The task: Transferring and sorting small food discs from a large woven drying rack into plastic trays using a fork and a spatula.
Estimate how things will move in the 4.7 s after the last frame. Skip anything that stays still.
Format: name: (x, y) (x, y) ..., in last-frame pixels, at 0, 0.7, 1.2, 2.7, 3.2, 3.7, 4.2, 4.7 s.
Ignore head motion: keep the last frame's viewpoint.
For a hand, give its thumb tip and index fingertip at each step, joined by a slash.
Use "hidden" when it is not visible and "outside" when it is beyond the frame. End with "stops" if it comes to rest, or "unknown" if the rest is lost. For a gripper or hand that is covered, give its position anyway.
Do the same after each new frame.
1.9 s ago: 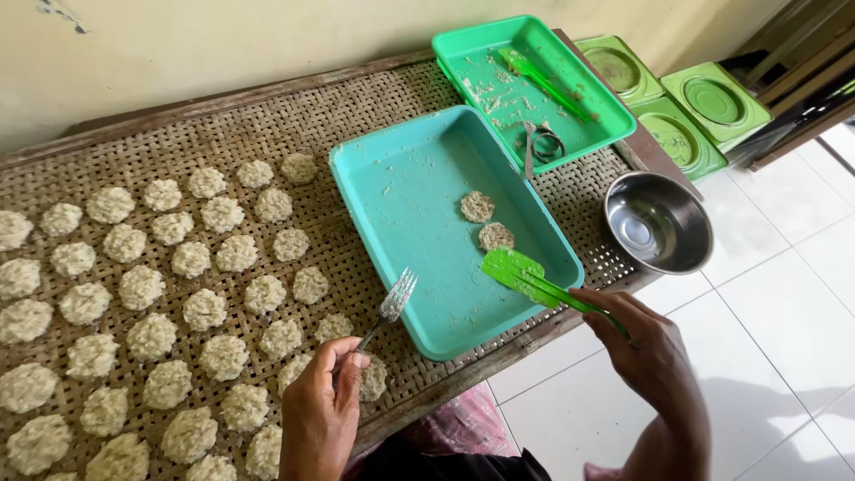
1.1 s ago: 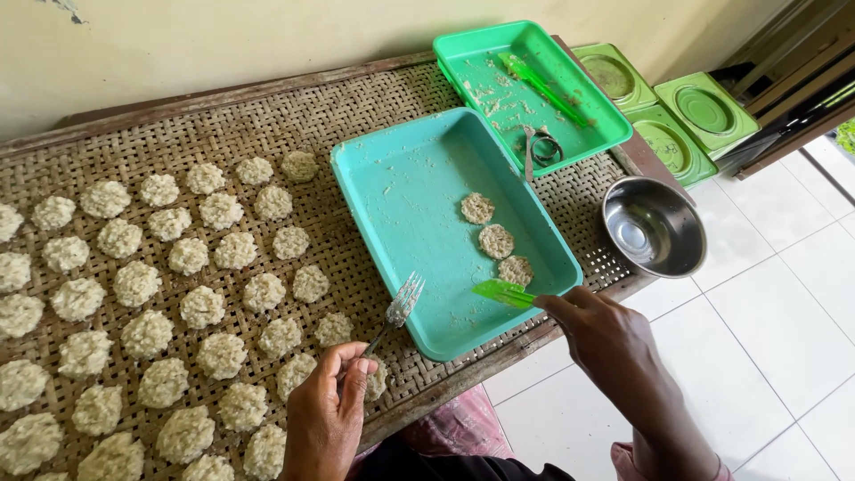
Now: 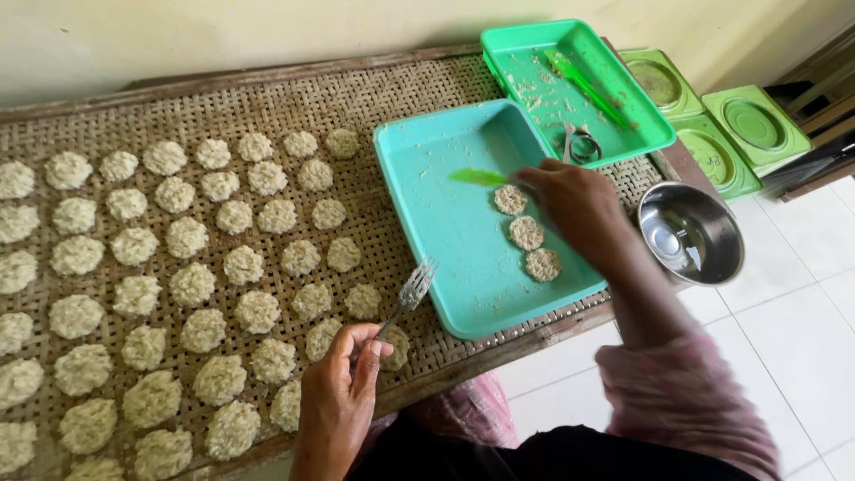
metal fork: (405, 305) (452, 310) (440, 303) (411, 280) (418, 279) (425, 283) (436, 277) (438, 280)
green plastic spatula: (508, 182) (548, 286) (510, 259) (453, 176) (475, 190) (494, 155) (475, 139) (512, 159)
left hand: (379, 349)/(376, 334) (426, 346)/(428, 337) (421, 337)/(425, 332) (406, 320)/(409, 312) (410, 321)/(414, 312) (415, 322)/(419, 313) (423, 317)/(426, 311) (427, 317)/(429, 314)
right hand: (534, 192)/(521, 176) (573, 281)/(561, 282) (551, 271)/(523, 261) (472, 180)/(460, 171) (508, 194)/(483, 186) (523, 169)/(503, 154) (496, 141)/(478, 136) (521, 180)/(521, 155)

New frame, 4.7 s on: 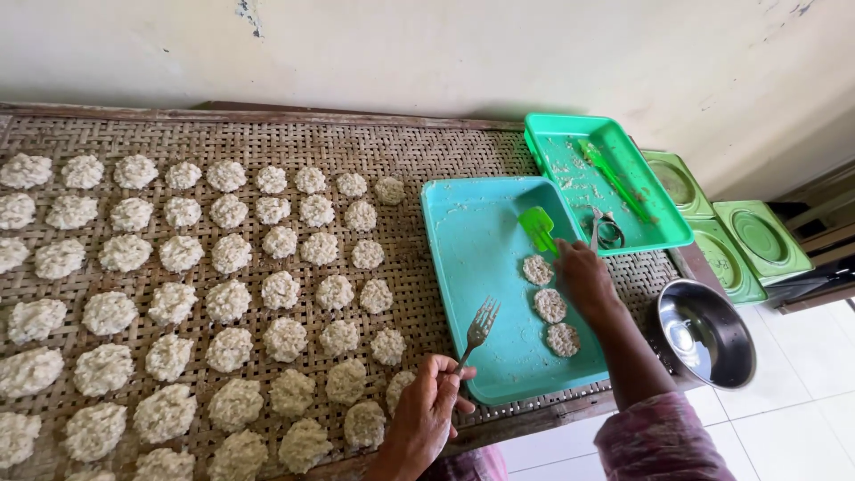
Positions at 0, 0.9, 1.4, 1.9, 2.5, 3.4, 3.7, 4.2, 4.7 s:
metal fork: (472, 345) (469, 347) (469, 349) (461, 341) (322, 189) (349, 186) (345, 184) (353, 187) (356, 186)
green plastic spatula: (549, 242) (490, 232) (473, 234) (477, 247) (419, 169) (409, 167) stops
left hand: (456, 380)/(457, 376) (453, 384)/(455, 379) (454, 385)/(455, 381) (445, 377)/(447, 374) (291, 212)/(299, 202) (336, 194)/(341, 198) (331, 191)/(336, 198) (333, 202)/(342, 204) (333, 200)/(344, 203)
right hand: (556, 263)/(558, 239) (503, 254)/(498, 228) (493, 253)/(481, 229) (495, 263)/(483, 241) (444, 179)/(426, 159) (432, 171)/(416, 157) stops

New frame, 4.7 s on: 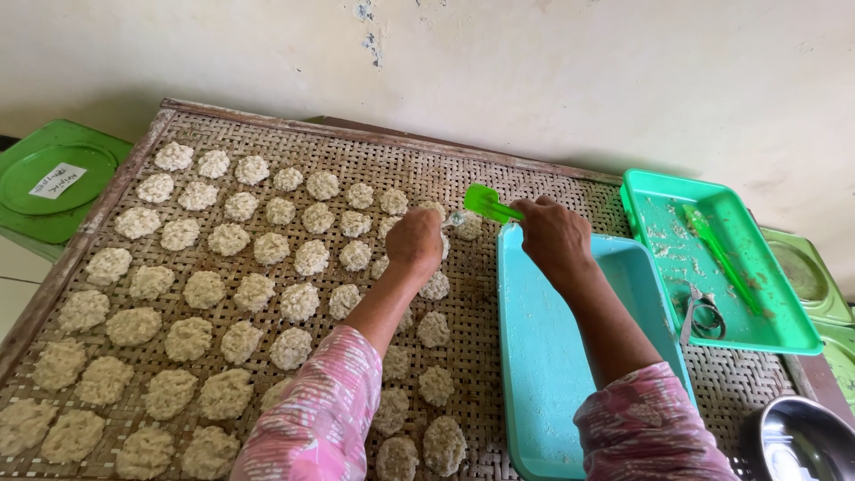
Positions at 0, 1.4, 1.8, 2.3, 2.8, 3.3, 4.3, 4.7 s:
metal fork: (449, 222) (465, 227) (552, 350) (562, 420) stops
green plastic spatula: (509, 212) (597, 224) (714, 388) (721, 408) (690, 381) (693, 370) (662, 349) (671, 348)
left hand: (425, 231)/(434, 235) (439, 229)/(454, 230) (512, 360)/(517, 349) (526, 434)/(534, 417) stops
right hand: (529, 224)/(517, 207) (627, 249)/(621, 227) (773, 442)/(751, 403) (773, 449)/(755, 423) (733, 411)/(719, 400) (722, 394)/(716, 386) (708, 373)/(678, 355) (704, 368)/(684, 351)

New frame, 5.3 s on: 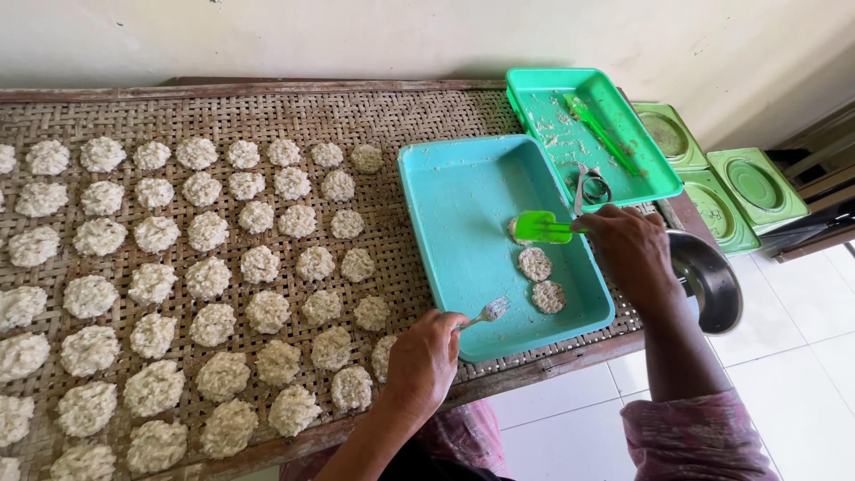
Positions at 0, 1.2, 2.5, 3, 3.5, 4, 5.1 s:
right hand: (585, 233)/(574, 229) (598, 239)/(576, 233) (587, 244)/(579, 243) (577, 242)/(569, 239) (611, 240)/(588, 227) (593, 236)/(578, 223) (596, 235)/(580, 228)

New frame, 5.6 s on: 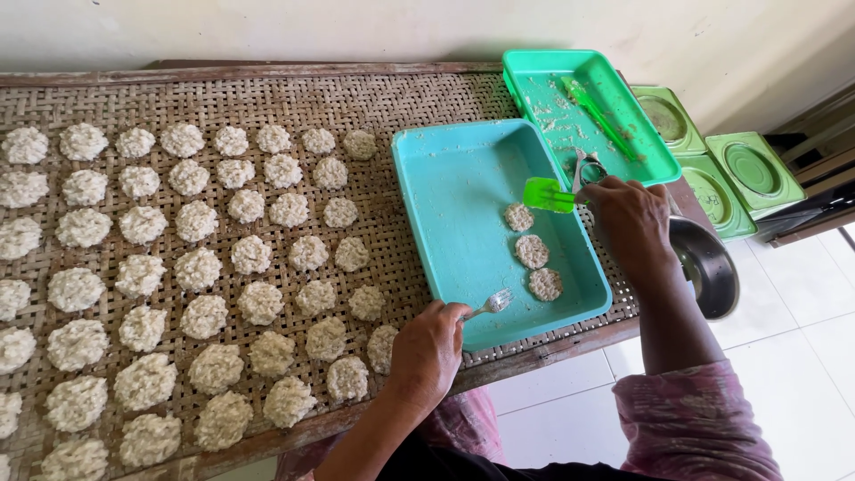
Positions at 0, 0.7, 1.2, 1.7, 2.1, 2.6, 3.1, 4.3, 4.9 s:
metal fork: (484, 309) (483, 307) (483, 306) (482, 308) (482, 309) (400, 261) (304, 188) (333, 170) (327, 167)
green plastic spatula: (568, 199) (553, 215) (580, 233) (567, 237) (554, 231) (513, 176) (395, 155) (370, 139) (372, 129)
small round rice disc: (518, 216) (518, 216) (518, 216) (518, 216) (515, 211) (461, 159) (347, 173) (353, 165) (353, 167)
left hand: (458, 327)/(462, 313) (456, 326)/(460, 311) (456, 327)/(460, 312) (456, 327)/(459, 313) (455, 329)/(458, 313) (369, 286)/(374, 271) (279, 207)/(293, 192) (310, 192)/(331, 179) (302, 185)/(314, 186)
right hand: (603, 210)/(578, 200) (591, 230)/(570, 216) (613, 237)/(593, 232) (591, 242)/(579, 237) (580, 240)/(564, 232) (553, 195)/(536, 179) (417, 155)/(407, 152) (404, 120)/(379, 115) (412, 116)/(385, 110)

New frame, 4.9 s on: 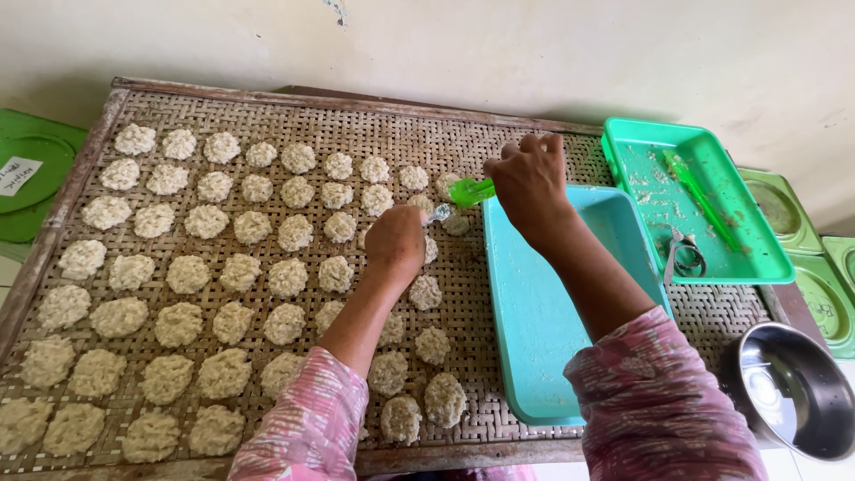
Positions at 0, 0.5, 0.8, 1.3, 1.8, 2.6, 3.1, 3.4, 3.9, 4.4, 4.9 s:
green plastic spatula: (482, 190) (485, 195) (480, 200) (486, 201) (487, 206) (478, 196) (486, 198) (485, 200) (490, 207) (494, 203) (497, 202)
right hand: (523, 184)/(498, 175) (526, 193)/(505, 181) (520, 200)/(499, 187) (521, 209)/(511, 207) (523, 212)/(508, 206) (517, 201)/(496, 194) (530, 201)/(504, 191) (529, 205)/(500, 194) (534, 210)/(506, 199) (540, 210)/(512, 197) (538, 208)/(515, 196)

